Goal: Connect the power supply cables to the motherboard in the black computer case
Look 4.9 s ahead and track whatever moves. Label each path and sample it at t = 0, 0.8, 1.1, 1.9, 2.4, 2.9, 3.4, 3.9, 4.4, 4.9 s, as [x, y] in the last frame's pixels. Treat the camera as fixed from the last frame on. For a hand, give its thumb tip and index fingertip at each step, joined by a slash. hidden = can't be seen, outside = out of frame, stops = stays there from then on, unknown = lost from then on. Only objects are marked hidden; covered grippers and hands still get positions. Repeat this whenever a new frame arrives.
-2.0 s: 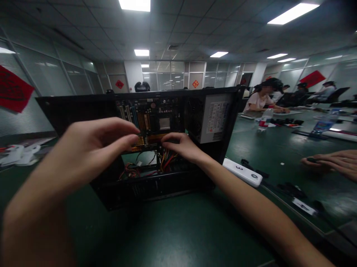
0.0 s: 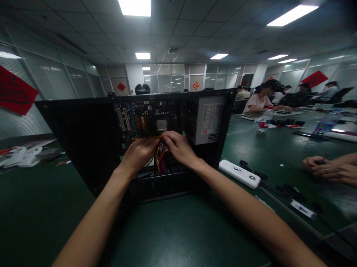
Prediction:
left hand: [156, 146]/[160, 142] [157, 152]/[162, 151] [155, 153]/[160, 151] [157, 152]/[157, 153] stops
right hand: [164, 139]/[158, 138] [169, 151]/[167, 152] [169, 152]/[167, 152] [168, 153]/[167, 152] [164, 150]/[162, 150] [165, 152]/[164, 151] [164, 151]/[161, 150] [167, 151]/[164, 150] [171, 150]/[168, 151] [172, 151]/[169, 152]

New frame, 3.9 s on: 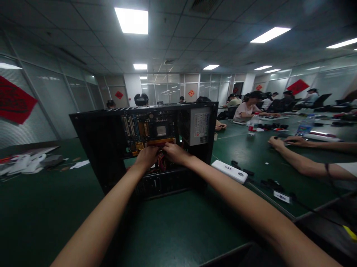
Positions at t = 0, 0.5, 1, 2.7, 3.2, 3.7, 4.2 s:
black computer case: [151, 150] [151, 150] [151, 150] [151, 149] [152, 149] [144, 150] [134, 153]
left hand: [159, 153]/[157, 154] [160, 154]/[158, 154] [160, 154]/[157, 154] [147, 177]/[147, 171] [174, 190]/[175, 170] [169, 187]/[163, 167] [137, 175]/[131, 164]

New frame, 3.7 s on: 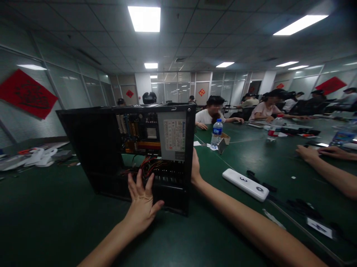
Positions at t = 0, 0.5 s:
black computer case: [137, 153] [126, 155]
left hand: [160, 195]/[153, 174] [127, 179]/[122, 167]
right hand: [194, 148]/[186, 144] [163, 166]/[175, 150]

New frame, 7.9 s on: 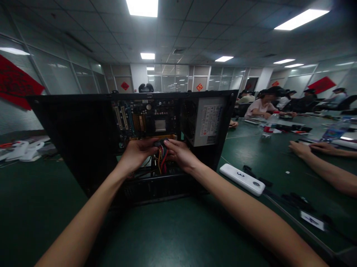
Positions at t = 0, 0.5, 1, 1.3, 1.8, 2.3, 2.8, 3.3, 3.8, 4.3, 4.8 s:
multicolored power cable bundle with connector: [162, 154] [163, 155] [162, 155] [161, 157] [162, 160] stops
left hand: [160, 149]/[160, 140] [158, 149]/[160, 136] [154, 152]/[159, 146] [154, 150]/[158, 146] [155, 153]/[159, 151] [155, 153]/[160, 152] [155, 153]/[158, 152] stops
right hand: [162, 142]/[160, 143] [163, 142]/[161, 143] [164, 142]/[162, 138] [168, 149]/[156, 139] [172, 153]/[169, 153] [172, 158]/[169, 156] stops

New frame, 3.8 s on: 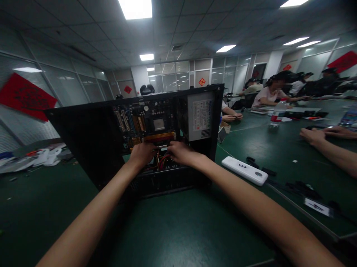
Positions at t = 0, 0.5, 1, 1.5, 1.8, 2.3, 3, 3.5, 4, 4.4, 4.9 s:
right hand: [171, 156]/[169, 154] [171, 156]/[169, 155] [171, 156]/[169, 154] [170, 154]/[167, 153] [166, 151]/[164, 151] [165, 147]/[164, 147] [167, 148]/[166, 147] stops

